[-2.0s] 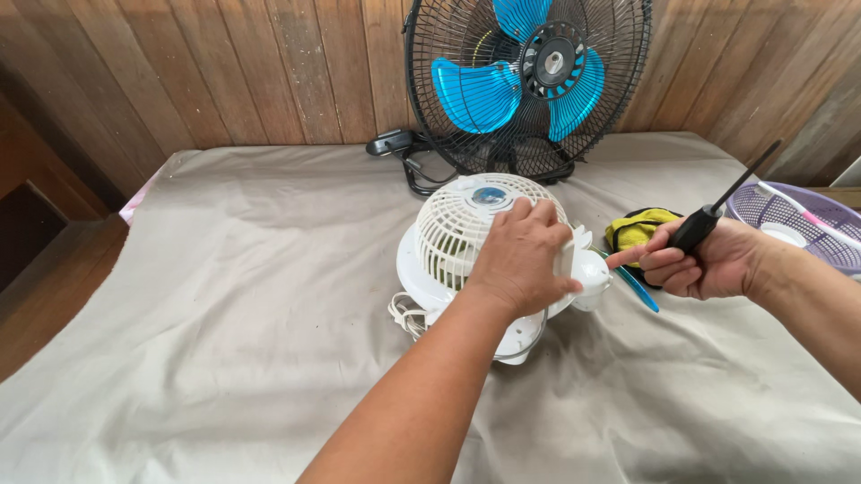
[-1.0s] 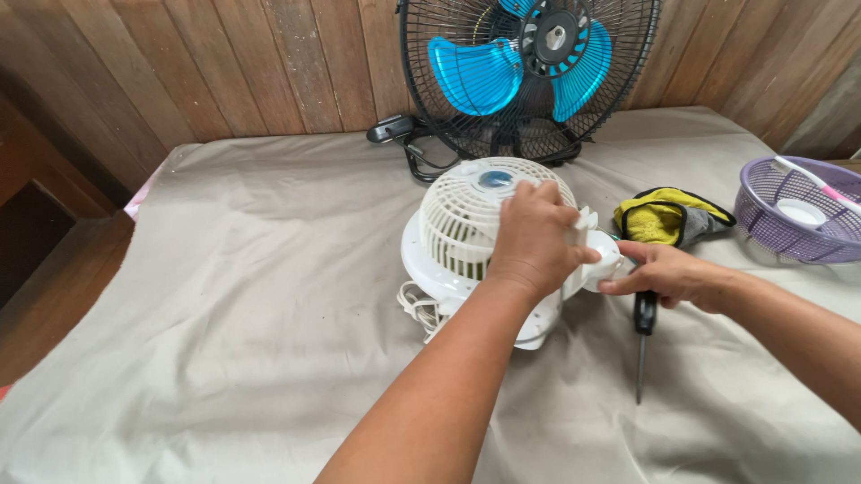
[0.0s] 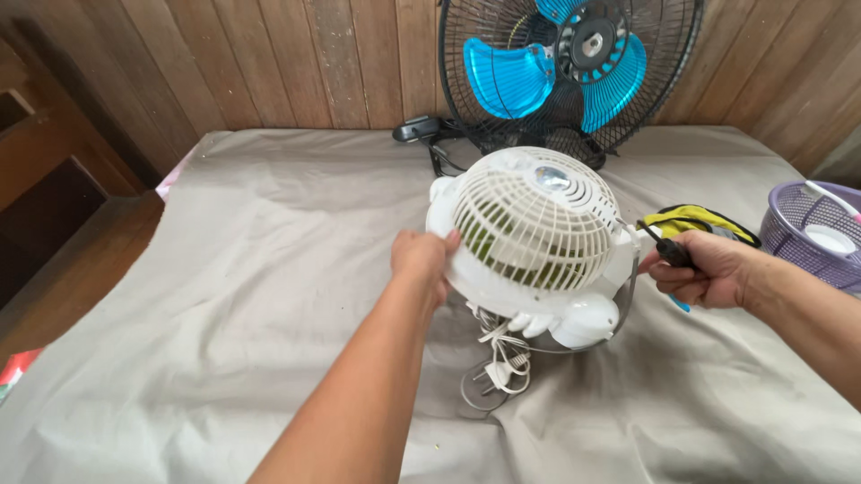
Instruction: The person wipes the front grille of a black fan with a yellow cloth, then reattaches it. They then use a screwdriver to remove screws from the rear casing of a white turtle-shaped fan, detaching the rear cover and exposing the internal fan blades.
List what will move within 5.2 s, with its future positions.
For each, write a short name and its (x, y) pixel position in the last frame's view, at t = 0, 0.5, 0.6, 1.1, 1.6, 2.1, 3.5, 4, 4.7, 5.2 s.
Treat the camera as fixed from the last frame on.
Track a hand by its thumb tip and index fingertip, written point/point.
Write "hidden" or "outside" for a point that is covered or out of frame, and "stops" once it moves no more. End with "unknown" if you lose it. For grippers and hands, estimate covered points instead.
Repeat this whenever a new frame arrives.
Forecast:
white turtle-shaped fan: (530, 239) (506, 239) (511, 236) (517, 235) (515, 239) (505, 251) (491, 230) stops
black-handled screwdriver: (665, 246) (709, 301) (689, 333) (608, 335) (706, 223) (649, 284) (689, 229) (665, 243) (650, 245) (627, 235)
bundled white power cord: (500, 354) (500, 354) (500, 354) (540, 356) (693, 316) (672, 284) stops
left hand: (452, 233)/(430, 233) (434, 235)/(451, 257) (436, 233)/(455, 253) (441, 235)/(459, 250) (444, 248)/(461, 259) (450, 292)/(455, 269) (582, 197)/(540, 147) (564, 253)/(532, 183) stops
right hand: (656, 254)/(637, 266) (652, 307)/(614, 319) (629, 331)/(599, 344) (594, 323)/(566, 327) (686, 186)/(690, 196) (626, 276)/(624, 291) (696, 194)/(730, 227) (678, 223)/(694, 228) (659, 234)/(681, 231) (623, 235)/(639, 225)

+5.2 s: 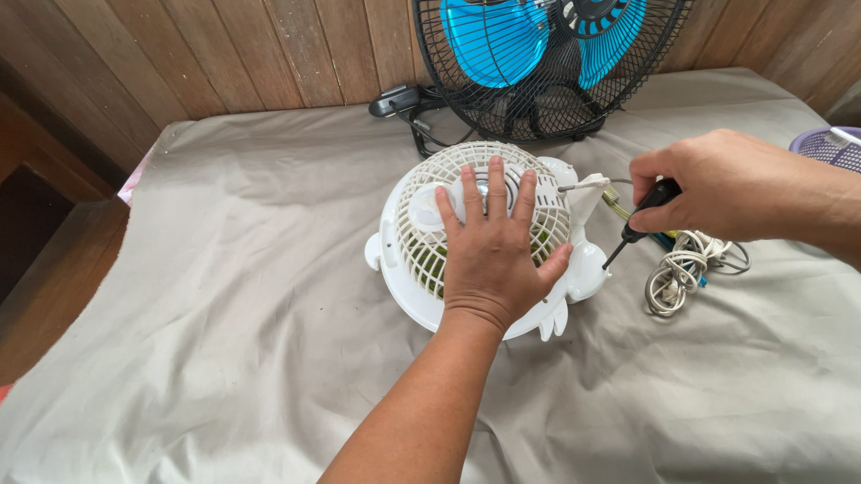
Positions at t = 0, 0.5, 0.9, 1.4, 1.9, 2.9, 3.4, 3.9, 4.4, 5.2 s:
black-handled screwdriver: (638, 227) (632, 233) (636, 237) (641, 240) (625, 243) (632, 229) (630, 230) (630, 235) (634, 242) (633, 235)
left hand: (566, 248)/(525, 171) (567, 254)/(529, 175) (562, 243)/(558, 187) (591, 254)/(606, 192) (616, 282)/(613, 230) (647, 269)/(635, 220) (641, 266)/(635, 217) (646, 278)/(635, 224) (644, 269)/(637, 229) (644, 276)/(632, 226)
right hand: (634, 229)/(651, 214) (620, 227)/(649, 214) (624, 238)/(637, 215) (631, 239)/(638, 209) (621, 252)/(623, 216) (645, 220)/(664, 198) (645, 215)/(640, 191) (648, 222)/(648, 197) (661, 228)/(653, 209) (647, 219)/(675, 203)

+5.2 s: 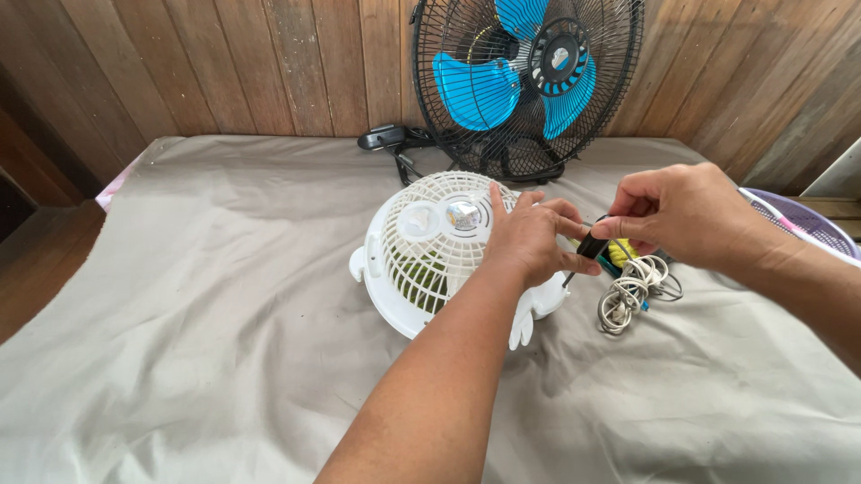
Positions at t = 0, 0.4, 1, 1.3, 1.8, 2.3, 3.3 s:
right hand: (597, 234)/(618, 223) (608, 252)/(591, 232) (606, 241)/(603, 223) (600, 226)/(624, 220) (617, 243)/(608, 214) (608, 252)/(580, 231) (592, 234)/(585, 213)

